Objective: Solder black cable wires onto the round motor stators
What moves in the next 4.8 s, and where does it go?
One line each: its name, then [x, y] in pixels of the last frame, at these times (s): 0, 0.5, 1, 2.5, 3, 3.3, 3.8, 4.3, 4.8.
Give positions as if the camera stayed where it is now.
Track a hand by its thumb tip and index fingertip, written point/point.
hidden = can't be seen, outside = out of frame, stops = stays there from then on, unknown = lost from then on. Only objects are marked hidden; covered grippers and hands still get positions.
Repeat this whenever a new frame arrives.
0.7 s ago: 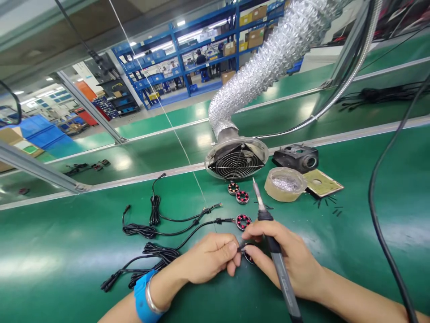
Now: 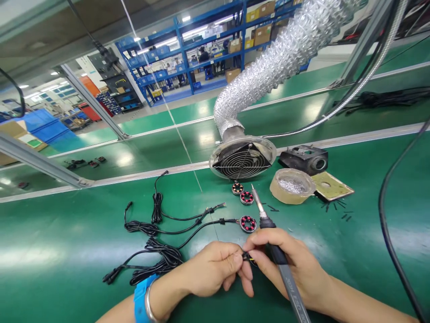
soldering iron: [278, 256] [271, 257] [274, 255] [317, 270] [312, 266] [308, 266] [311, 268] [307, 281] [313, 287]
thin silver solder wire: [175, 126] [182, 124] [180, 127] [178, 137] [179, 141] stops
left hand: [249, 252]/[245, 275] [237, 240]/[235, 252] [243, 243]/[237, 259] [241, 244]/[238, 253] stops
right hand: [256, 246]/[252, 243] [254, 253]/[249, 244] [252, 247]/[246, 244] [298, 264]/[283, 250] [292, 259]/[280, 252] [290, 260]/[277, 253] [291, 261]/[279, 254] [290, 275]/[274, 260] [293, 279]/[275, 262]

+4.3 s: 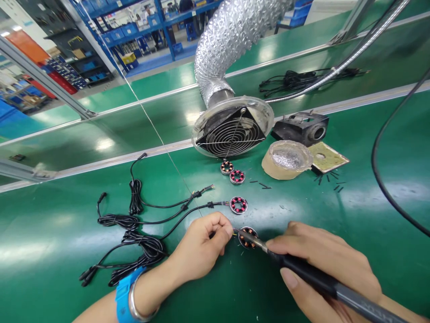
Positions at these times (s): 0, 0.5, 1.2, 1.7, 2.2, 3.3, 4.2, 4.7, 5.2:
soldering iron: [309, 274] [317, 281] [265, 249] [266, 257] [266, 248] [312, 261] [318, 272] [285, 251] [268, 262]
round stator with copper coils: [248, 238] [248, 238] [248, 238] [248, 238] [248, 238] [248, 238] [248, 238] [243, 236] [239, 233]
thin silver solder wire: [148, 113] [148, 112] [142, 108] [135, 111] [134, 112] [135, 111] [138, 113] [138, 113] [162, 112]
right hand: [287, 264]/[270, 251] [291, 268]/[272, 255] [244, 230]/[230, 235] [248, 238]/[232, 237] [249, 238]/[236, 232] [286, 251]/[271, 250] [294, 263]/[275, 257] [257, 231]/[243, 229] [250, 244]/[232, 248]

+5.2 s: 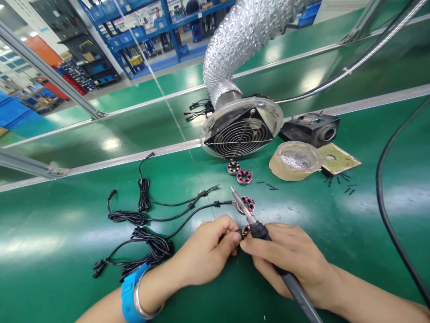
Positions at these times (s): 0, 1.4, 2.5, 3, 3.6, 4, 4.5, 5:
soldering iron: [277, 261] [291, 246] [337, 286] [336, 290] [348, 272] [345, 226] [274, 244] [275, 238]
bundled black cable: [138, 266] [143, 265] [146, 266] [147, 266] [143, 270] [133, 280] [139, 271] [146, 265]
thin silver solder wire: [172, 113] [149, 111] [148, 111] [149, 111] [149, 110] [145, 97] [127, 75] [135, 90]
left hand: [238, 231]/[236, 244] [242, 225]/[231, 239] [242, 227]/[233, 243] [244, 227]/[233, 243] [246, 227]/[232, 244] [247, 222]/[238, 238] [240, 235]/[229, 235] [240, 228]/[235, 240]
right hand: [258, 243]/[240, 246] [265, 229]/[253, 225] [308, 273]/[287, 263] [310, 277]/[287, 265] [320, 255]/[303, 237] [303, 199]/[294, 190] [256, 229]/[246, 234] [256, 228]/[246, 227]

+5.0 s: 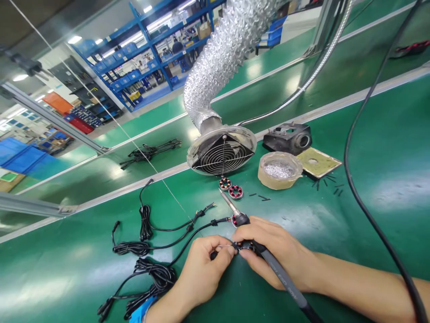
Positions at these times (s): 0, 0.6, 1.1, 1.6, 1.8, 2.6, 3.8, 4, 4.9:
soldering iron: [265, 254] [258, 266] [253, 238] [258, 255] [258, 256] [257, 255] [270, 261] [272, 247] [266, 262]
round stator with copper coils: [246, 245] [259, 270] [272, 297] stops
round stator with red coils: [236, 221] [236, 221] [237, 227] [241, 242] [243, 243] [243, 244] [251, 243] [253, 243] hidden
thin silver solder wire: [128, 136] [150, 127] [131, 144] [140, 162] [151, 148] [146, 153] [140, 139] [146, 139] [159, 139]
left hand: [235, 246]/[234, 260] [232, 254]/[239, 266] [223, 228]/[228, 235] [228, 231]/[219, 241] [228, 231]/[219, 239] [239, 244]/[223, 252] [234, 247]/[233, 274] [234, 242]/[231, 263] [235, 242]/[233, 257]
right hand: [248, 245]/[236, 245] [247, 251]/[232, 252] [242, 229]/[232, 223] [247, 245]/[232, 236] [251, 247]/[234, 238] [251, 248]/[233, 239] [245, 250]/[241, 253] [246, 243]/[242, 235] [243, 246]/[232, 248]

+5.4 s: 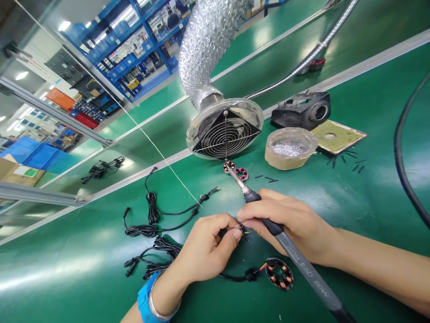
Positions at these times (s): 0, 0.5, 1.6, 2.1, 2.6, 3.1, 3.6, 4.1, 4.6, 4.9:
soldering iron: [275, 229] [273, 236] [274, 222] [272, 216] [304, 225] [301, 230] [299, 250] [299, 236] [272, 239] [273, 242]
round stator with red coils: hidden hidden [250, 210] [249, 217] [251, 217] [251, 217] [251, 217] [251, 217] [251, 220] [251, 222]
thin silver solder wire: [139, 127] [140, 133] [150, 134] [149, 133] [151, 136] [152, 137] [153, 137] [153, 136] [143, 135] [143, 134]
left hand: [239, 228]/[235, 242] [247, 221]/[239, 234] [234, 211]/[232, 219] [235, 212]/[232, 220] [231, 216]/[232, 222] [231, 217]/[233, 223] [232, 215]/[234, 223] [235, 215]/[234, 224] [242, 218]/[234, 231] [241, 217]/[235, 229]
right hand: [250, 217]/[243, 223] [250, 220]/[235, 218] [247, 208]/[232, 204] [243, 208]/[231, 204] [282, 219]/[269, 214] [282, 225]/[263, 221] [284, 242]/[259, 234] [282, 226]/[260, 220] [248, 216]/[231, 221] [253, 221]/[233, 224]

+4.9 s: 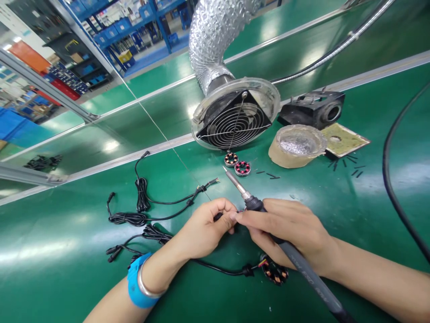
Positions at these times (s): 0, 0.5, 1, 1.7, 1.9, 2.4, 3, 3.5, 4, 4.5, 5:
soldering iron: [280, 240] [277, 235] [273, 228] [329, 234] [324, 231] [325, 232] [327, 242] [331, 235] [303, 236] [283, 238] [279, 230]
round stator with red coils: [254, 217] [254, 220] [255, 216] [257, 209] [257, 209] [257, 209] [257, 209] [257, 209] [253, 208] [249, 208] hidden
right hand: [257, 217]/[238, 219] [253, 217]/[240, 214] [253, 214]/[241, 210] [298, 224]/[270, 210] [301, 223]/[280, 220] [300, 231]/[280, 226] [300, 235]/[280, 227] [296, 224]/[276, 212] unknown

